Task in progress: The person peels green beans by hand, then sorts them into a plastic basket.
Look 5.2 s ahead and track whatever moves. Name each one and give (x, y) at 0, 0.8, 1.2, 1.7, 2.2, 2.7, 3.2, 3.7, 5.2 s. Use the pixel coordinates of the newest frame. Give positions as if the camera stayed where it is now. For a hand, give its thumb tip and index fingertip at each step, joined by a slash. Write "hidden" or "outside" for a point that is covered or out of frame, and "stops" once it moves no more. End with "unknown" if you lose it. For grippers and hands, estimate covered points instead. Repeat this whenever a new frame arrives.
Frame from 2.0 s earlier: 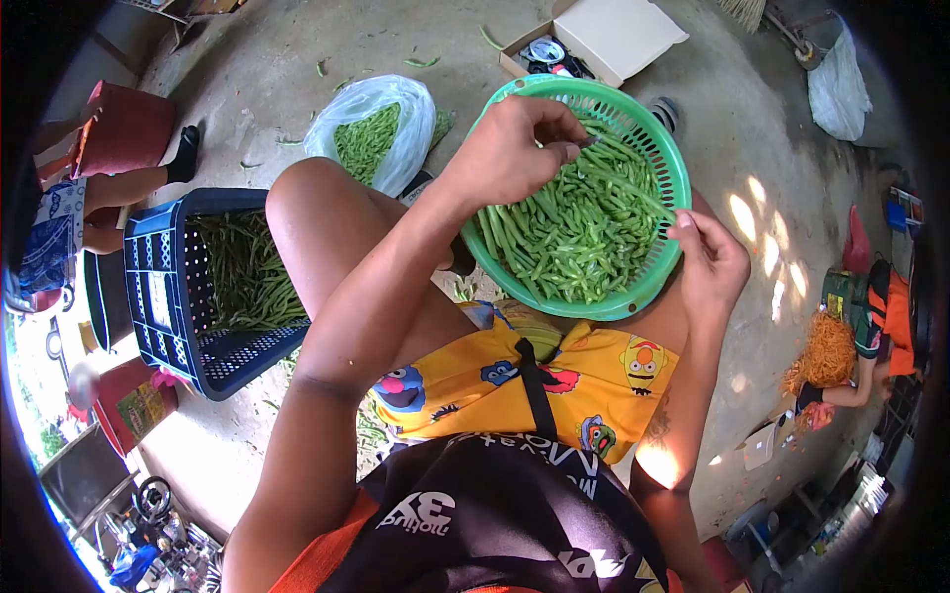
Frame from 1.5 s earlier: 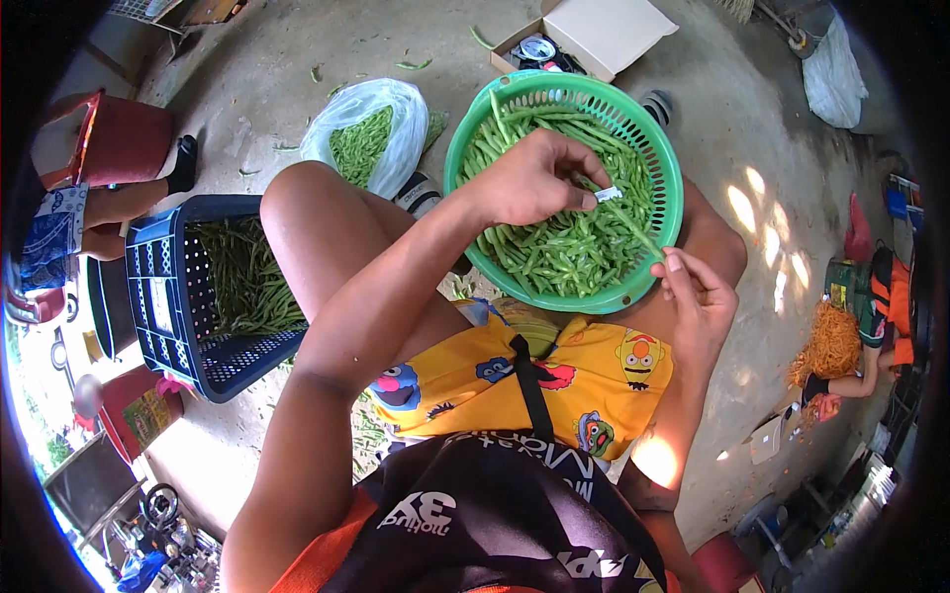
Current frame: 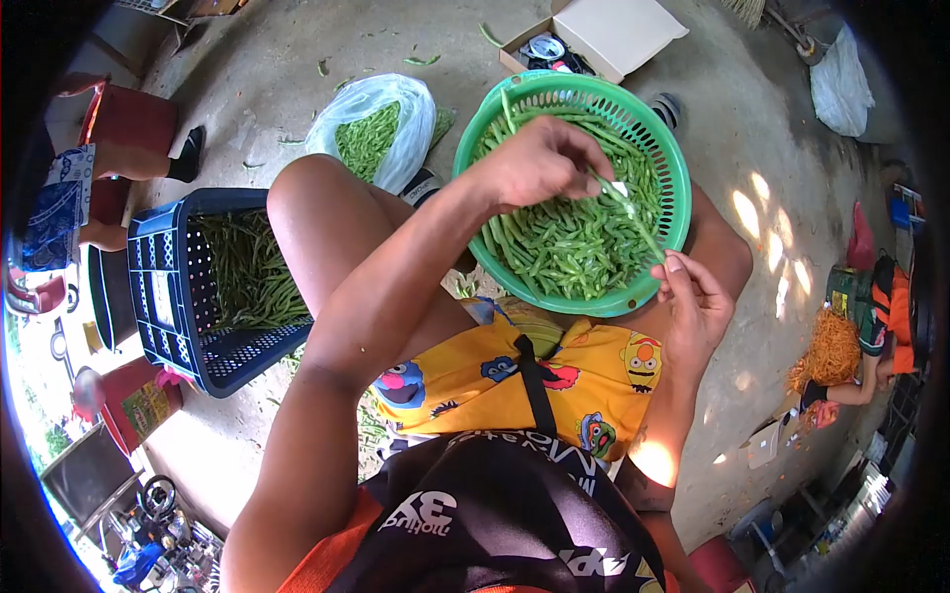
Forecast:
small razor blade: (617, 188) (630, 206) (624, 194) (638, 222) (630, 221) (594, 165) (555, 115) (594, 144) (618, 195)
green bean: hidden hidden hidden hidden hidden hidden hidden (629, 177) (622, 218)
left hand: (594, 191)/(611, 181) (610, 212)/(627, 196) (600, 199)/(619, 185) (615, 227)/(633, 211) (598, 219)/(628, 210) (551, 182)/(561, 176) (547, 123)/(547, 106) (573, 153)/(583, 128) (600, 201)/(615, 187)
right hand: (674, 259)/(667, 250) (652, 249)/(643, 245) (657, 252)/(647, 249) (647, 242)/(636, 240) (640, 245)/(630, 242) (639, 208)/(646, 196) (584, 160)/(589, 152) (647, 220)/(638, 223) (643, 251)/(633, 247)

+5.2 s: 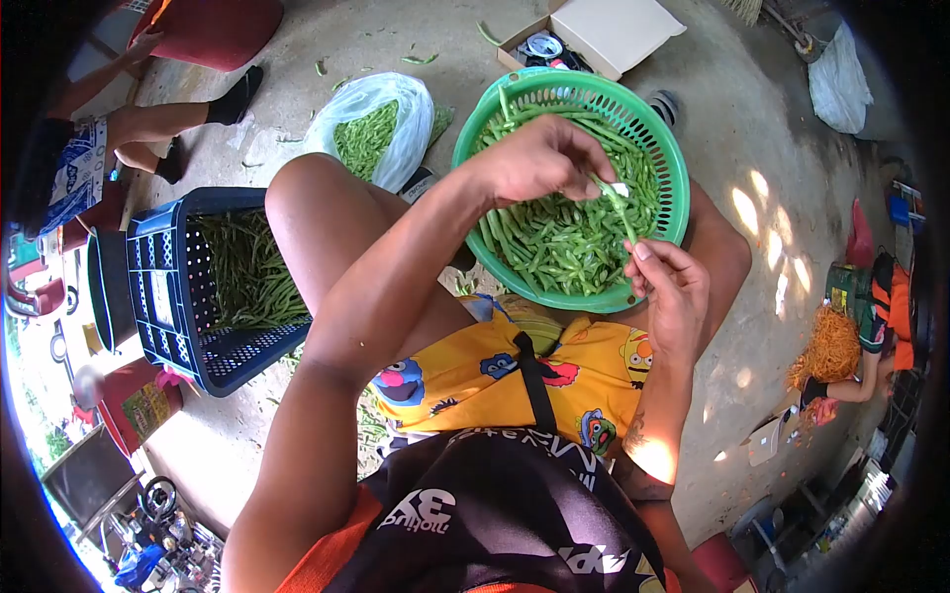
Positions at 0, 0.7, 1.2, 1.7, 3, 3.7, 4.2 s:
small razor blade: (616, 190) (620, 198) (632, 220) (620, 182) (622, 164) (632, 189) (612, 176)
left hand: (598, 196)/(613, 182) (602, 206)/(615, 195) (609, 222)/(625, 210) (598, 187)/(611, 176) (605, 180)/(617, 157) (611, 198)/(632, 176) (596, 184)/(611, 168)
right hand: (642, 245)/(631, 242) (642, 248)/(632, 244) (644, 250)/(634, 246) (636, 242)/(631, 235) (665, 260)/(659, 254) (659, 265)/(653, 256) (655, 263)/(650, 255)

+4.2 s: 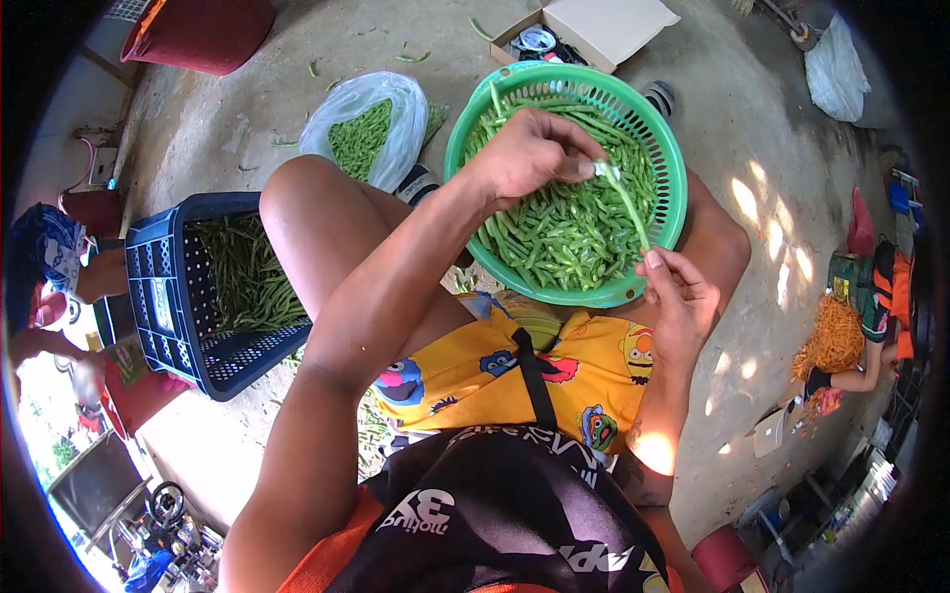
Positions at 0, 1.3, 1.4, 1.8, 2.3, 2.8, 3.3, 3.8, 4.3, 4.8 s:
small razor blade: (606, 169) (627, 169) (631, 172) (633, 189) (641, 225) (622, 180) (630, 211) (615, 175) (631, 205) (623, 202)
left hand: (590, 177)/(605, 161) (612, 185)/(619, 158) (615, 186)/(623, 160) (619, 198)/(624, 186) (629, 231)/(631, 223) (609, 198)/(612, 184) (609, 218)/(624, 201) (594, 180)/(609, 166) (614, 208)/(629, 192) (600, 198)/(612, 184)
right hand: (653, 256)/(647, 248) (653, 243)/(646, 237) (651, 244)/(644, 237) (653, 235)/(646, 231) (648, 230)/(642, 227) (654, 245)/(648, 240) (646, 268)/(639, 260) (655, 264)/(647, 257) (641, 251)/(632, 245) (639, 248)/(631, 244)

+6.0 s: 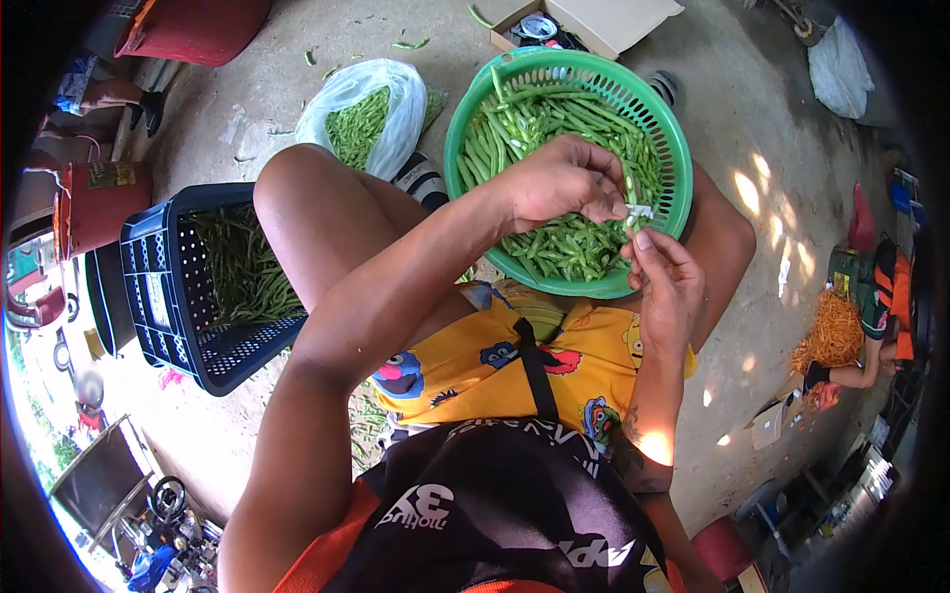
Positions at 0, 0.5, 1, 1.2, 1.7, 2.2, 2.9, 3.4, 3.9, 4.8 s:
small razor blade: (640, 212) (641, 217) (638, 192) (639, 200) (638, 195) (642, 200) (615, 159) (636, 186) (639, 215) hidden
green bean: (632, 205) (630, 204) (636, 204) (633, 200) (638, 201) (628, 187) (633, 183) (642, 200) (627, 200) hidden
left hand: (613, 216)/(633, 199) (614, 222)/(637, 205) (615, 192)/(627, 179) (617, 199)/(627, 186) (611, 195)/(625, 179) (620, 199)/(633, 185) (603, 159)/(607, 146) (622, 202)/(624, 190) (623, 226)/(639, 205) (565, 122)/(567, 111)
right hand: (642, 234)/(633, 228) (639, 229)/(630, 223) (648, 223)/(636, 217) (644, 227)/(634, 221) (643, 226)/(636, 223) (635, 214)/(629, 211) (645, 213)/(639, 209) (650, 214)/(644, 207) (642, 222)/(636, 218) (642, 196)/(647, 185)

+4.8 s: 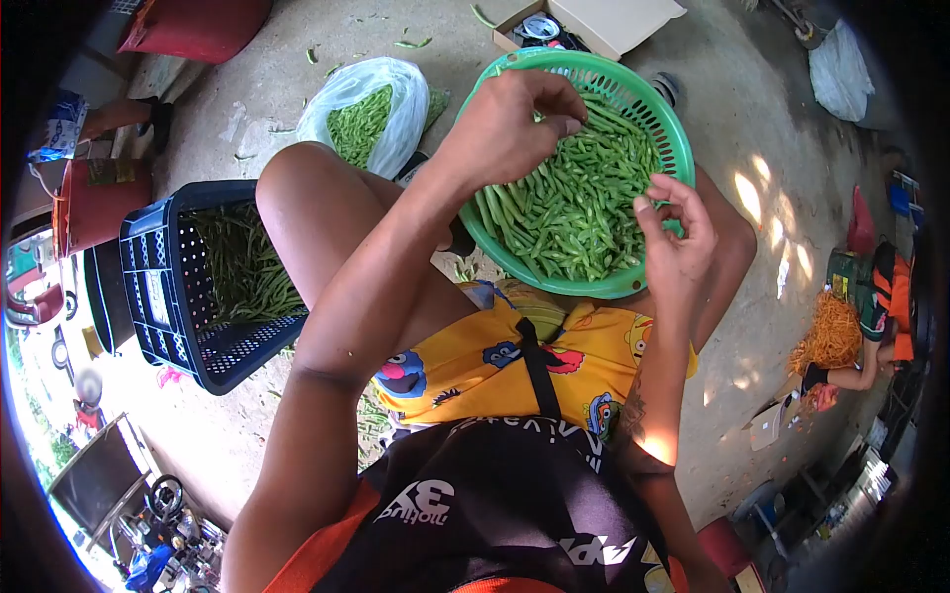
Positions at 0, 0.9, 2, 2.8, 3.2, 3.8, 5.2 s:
small razor blade: hidden (575, 86) (576, 97) (617, 167) (614, 158) (619, 181) (634, 187)
green bean: hidden hidden (630, 165) (640, 210) stops
left hand: (571, 123)/(574, 112) (559, 97)/(561, 84) (561, 110)/(565, 95) (598, 177)/(613, 163) (600, 166)/(614, 148) (604, 180)/(619, 168) (612, 186)/(627, 173)
right hand: (646, 197)/(651, 186) (602, 157)/(608, 155) (652, 209)/(651, 196) (655, 261)/(652, 243) (656, 253)/(652, 235) (649, 246)/(646, 230) (646, 240)/(635, 234)

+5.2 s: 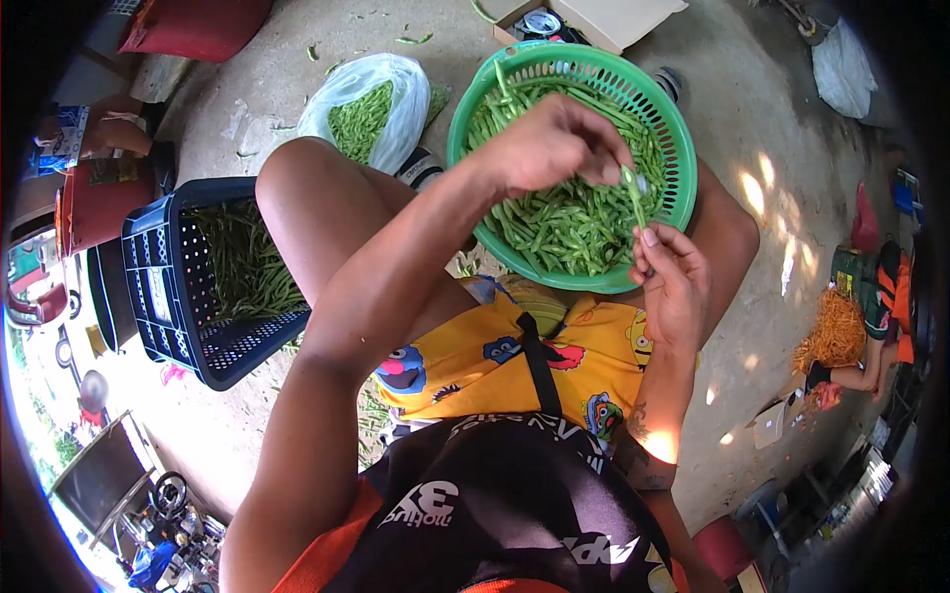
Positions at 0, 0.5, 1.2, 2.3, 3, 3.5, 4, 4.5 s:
small razor blade: (634, 179) (632, 177) (641, 202) hidden (628, 170) (613, 143) (643, 192) (627, 177)
green bean: hidden hidden hidden hidden (634, 187) (653, 198) (642, 205) (639, 198)
left hand: (611, 179)/(627, 166) (614, 176)/(630, 164) (619, 194)/(633, 183) (515, 129)/(532, 122) (608, 179)/(620, 159) (585, 150)/(609, 129) (623, 195)/(637, 182) (606, 185)/(621, 172)
right hand: (646, 233)/(636, 227) (649, 223)/(638, 220) (646, 218)/(632, 216) (616, 156)/(621, 155) (653, 228)/(659, 224) (665, 241)/(671, 239) (650, 231)/(656, 229) (645, 224)/(655, 224)

